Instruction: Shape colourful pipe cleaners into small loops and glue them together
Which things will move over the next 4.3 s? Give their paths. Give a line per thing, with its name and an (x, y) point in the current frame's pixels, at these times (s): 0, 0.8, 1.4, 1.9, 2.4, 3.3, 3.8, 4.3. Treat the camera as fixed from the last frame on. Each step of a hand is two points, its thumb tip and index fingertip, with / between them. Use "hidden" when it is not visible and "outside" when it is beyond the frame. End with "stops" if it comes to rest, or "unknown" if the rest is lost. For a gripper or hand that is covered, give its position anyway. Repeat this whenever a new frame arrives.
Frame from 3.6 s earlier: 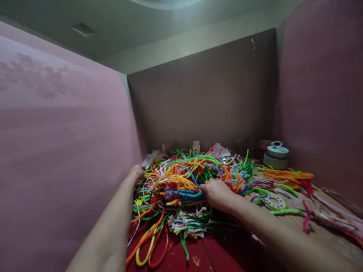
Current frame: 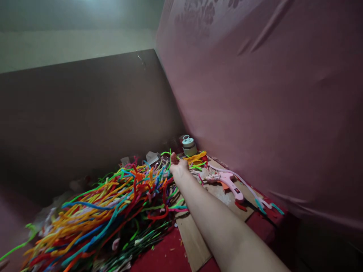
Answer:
tangled pile of colourful pipe cleaners: (105, 212) (105, 212) (105, 212) (113, 210) (121, 202) (131, 195) (124, 200) (117, 206)
wavy lime green pipe cleaner: (170, 155) (166, 152) (127, 269) (149, 269) stops
thin light green pipe cleaner: hidden hidden hidden hidden (125, 213) (133, 196) (125, 210) (111, 237)
right hand: (178, 148)/(176, 148) (167, 151)/(166, 147) (144, 249)/(146, 257) (138, 223)/(139, 220) (140, 212)/(144, 212) (150, 201)/(154, 202) (143, 212)/(148, 214) (131, 237)/(137, 236)

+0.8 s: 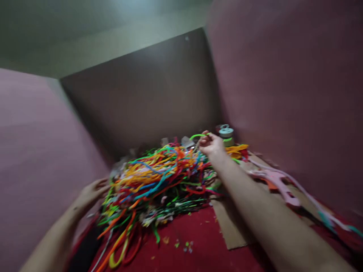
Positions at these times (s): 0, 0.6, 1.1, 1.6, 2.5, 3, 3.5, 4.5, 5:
tangled pile of colourful pipe cleaners: (156, 178) (156, 178) (154, 176) (159, 172) (167, 168) (164, 170) (159, 173) stops
wavy lime green pipe cleaner: (203, 136) (167, 219) (181, 227) stops
thin light green pipe cleaner: hidden hidden hidden (169, 178) (176, 167) (169, 176) (162, 192) hidden hidden
left hand: (116, 182)/(110, 182) (110, 179)/(111, 177) (163, 190)/(167, 176) (159, 178)/(161, 165) (160, 177)/(161, 164) (151, 168)/(154, 161) (148, 198)/(147, 207) unknown
right hand: (205, 135)/(205, 132) (182, 210)/(183, 216) (174, 190)/(175, 189) (180, 181)/(184, 182) (189, 175)/(193, 177) (183, 182)/(186, 185) (178, 197)/(180, 198) (175, 204)/(176, 205) (175, 212)/(175, 216)

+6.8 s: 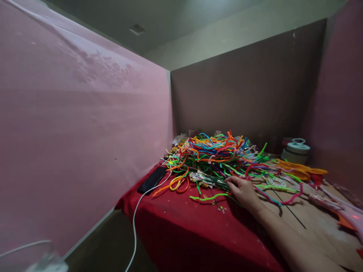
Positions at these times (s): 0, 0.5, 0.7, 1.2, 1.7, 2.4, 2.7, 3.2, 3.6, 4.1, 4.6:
bright lime green pipe cleaner: hidden hidden hidden hidden hidden (176, 157) (169, 149) (165, 120) (233, 158) (238, 171) (236, 171)
right hand: (227, 181)/(224, 183) (227, 181)/(223, 184) (225, 183)/(221, 185) (227, 181)/(223, 184) (224, 181)/(220, 183) (224, 181)/(221, 183) (224, 181)/(221, 184) (223, 181)/(220, 183) (242, 163)/(236, 161) (244, 163)/(237, 165) (241, 165)/(235, 163)

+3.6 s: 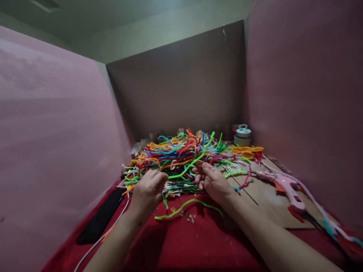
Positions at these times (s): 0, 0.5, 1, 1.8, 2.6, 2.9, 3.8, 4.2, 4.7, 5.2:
bright lime green pipe cleaner: (193, 162) (200, 174) (198, 175) (198, 169) (190, 171) (191, 173) (189, 202) (190, 210) (190, 208) (189, 213)
left hand: (165, 179)/(167, 182) (170, 182)/(169, 184) (166, 170)/(164, 172) (188, 158)/(189, 158) (191, 163)/(186, 166) (191, 164)/(186, 168) (183, 168)/(180, 173) (177, 163)/(177, 166) (184, 168)/(182, 166) (178, 163)/(176, 153)
right hand: (201, 167)/(196, 164) (204, 164)/(199, 166) (202, 166)/(197, 165) (203, 164)/(197, 164) (190, 177)/(193, 187) (191, 178)/(191, 186) (191, 185)/(186, 188) (193, 186)/(187, 190) (193, 185)/(187, 189) (190, 187)/(185, 191)

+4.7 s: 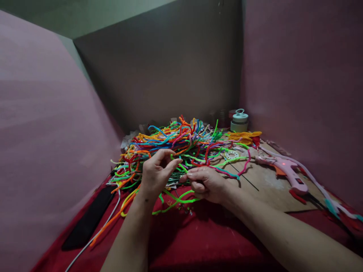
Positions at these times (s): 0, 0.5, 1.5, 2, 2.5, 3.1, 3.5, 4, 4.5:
bright lime green pipe cleaner: (187, 201) (186, 207) (193, 175) (186, 183) (187, 188) (187, 185) (183, 171) (180, 164) (180, 155)
left hand: (178, 159)/(175, 156) (170, 153)/(167, 142) (181, 155)/(182, 156) (179, 154)/(180, 157) (184, 156)/(184, 155) (179, 155)/(181, 156) (178, 154)/(177, 153) (174, 153)/(173, 147) (191, 164)/(192, 167)
right hand: (189, 176)/(182, 181) (185, 179)/(180, 183) (198, 157)/(194, 158) (187, 171)/(185, 173) (185, 179)/(187, 183) (187, 173)/(179, 179) (185, 175)/(182, 186) (187, 171)/(192, 181) (193, 162)/(187, 174)

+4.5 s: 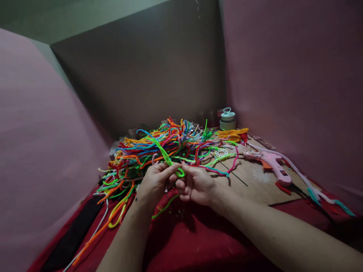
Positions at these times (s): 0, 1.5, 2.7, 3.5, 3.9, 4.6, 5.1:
bright lime green pipe cleaner: (167, 158) (167, 151) (162, 148) (178, 143) (176, 146) (165, 155) (165, 155)
pale green pipe cleaner: (220, 159) (220, 159) (202, 129) (209, 154) stops
left hand: (178, 166)/(180, 169) (176, 167)/(176, 169) (205, 142)/(201, 147) (195, 144)/(195, 146) (179, 161)/(178, 164) (175, 164)/(172, 171) (177, 161)/(173, 170)
right hand: (181, 164)/(175, 176) (175, 177)/(174, 186) (178, 177)/(174, 183) (183, 167)/(182, 177) (176, 171)/(181, 180) (174, 176)/(179, 183) (180, 170)/(183, 178)

